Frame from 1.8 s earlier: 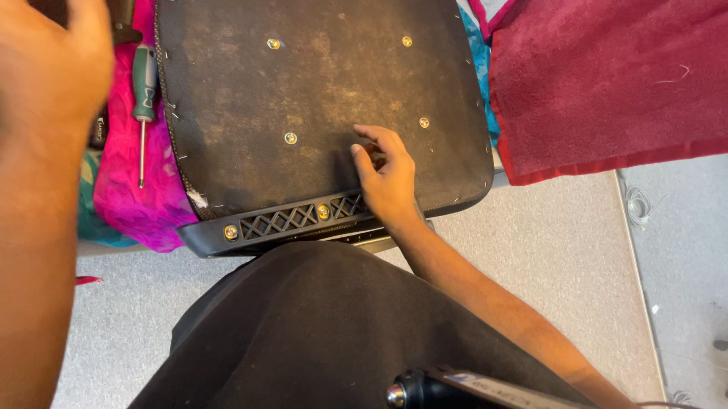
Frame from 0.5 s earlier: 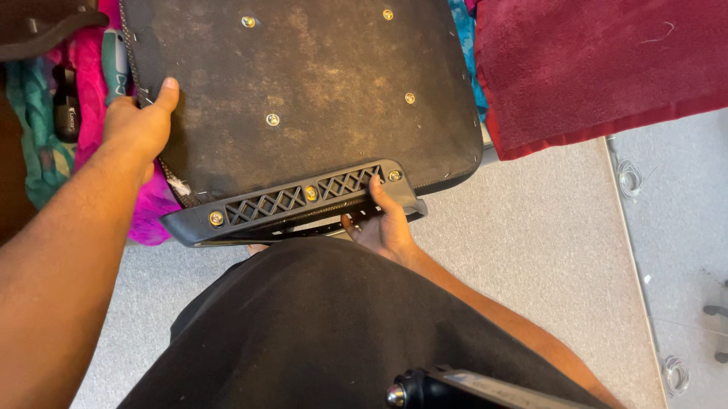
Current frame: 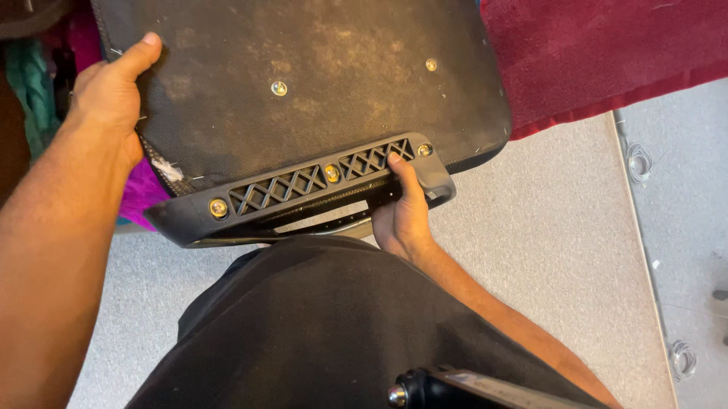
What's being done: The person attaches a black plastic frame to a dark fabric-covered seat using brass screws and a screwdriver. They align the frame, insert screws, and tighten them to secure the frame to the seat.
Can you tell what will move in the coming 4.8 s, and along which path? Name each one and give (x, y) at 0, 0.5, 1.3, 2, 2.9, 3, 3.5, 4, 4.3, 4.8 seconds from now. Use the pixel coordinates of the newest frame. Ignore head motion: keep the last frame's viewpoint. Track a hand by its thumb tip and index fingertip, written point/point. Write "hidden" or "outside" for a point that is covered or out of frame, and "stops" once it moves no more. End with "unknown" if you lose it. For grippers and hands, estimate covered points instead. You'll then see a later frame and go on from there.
dark fabric seat with attached black plastic armrest: (313, 68) (278, 88) (258, 53) (279, 13) (280, 13) (283, 12) (287, 0) outside outside outside
brass screw: hidden hidden (43, 107) (43, 107) (78, 126) (71, 121) (51, 132) hidden hidden hidden
left hand: (150, 36)/(155, 44) (50, 48)/(125, 24) (48, 116)/(145, 110) (138, 128)/(194, 142) (133, 145)/(129, 136) (139, 153)/(135, 140) (152, 162)/(138, 154) (141, 136)/(125, 151) (129, 127)/(116, 149) (132, 125)/(121, 151)
right hand: (394, 157)/(383, 150) (473, 55)/(449, 38) outside outside outside outside outside outside outside outside

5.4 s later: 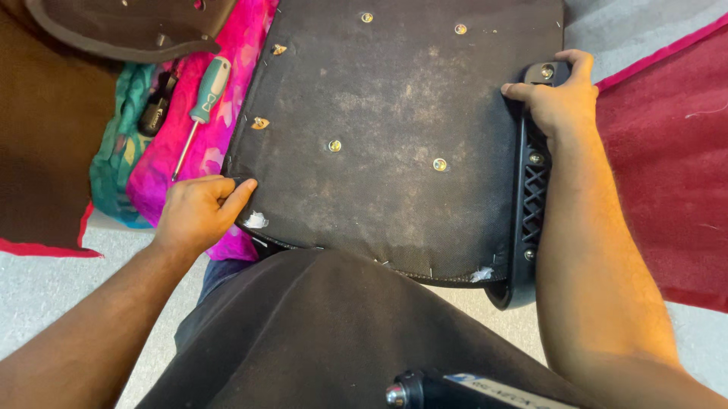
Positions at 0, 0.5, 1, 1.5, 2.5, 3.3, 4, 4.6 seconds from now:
left hand: (252, 185)/(225, 202) (247, 204)/(233, 197) (249, 185)/(229, 204) (243, 201)/(229, 202) (249, 196)/(227, 211) (252, 197)/(231, 203) (256, 195)/(233, 198) (248, 209)/(244, 199)
right hand: (506, 94)/(562, 55) (506, 92)/(563, 57) (504, 91)/(561, 56) (504, 89)/(562, 53) (505, 87)/(563, 52) (507, 86)/(566, 52) (508, 84)/(568, 49) (318, 194)/(328, 139)

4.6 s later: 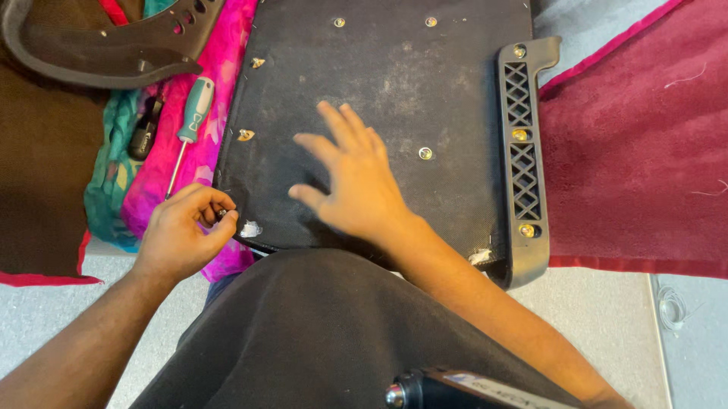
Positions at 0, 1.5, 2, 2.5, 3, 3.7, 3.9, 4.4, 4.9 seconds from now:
right hand: (302, 194)/(308, 138) (266, 244)/(272, 175) (264, 245)/(271, 176) unknown

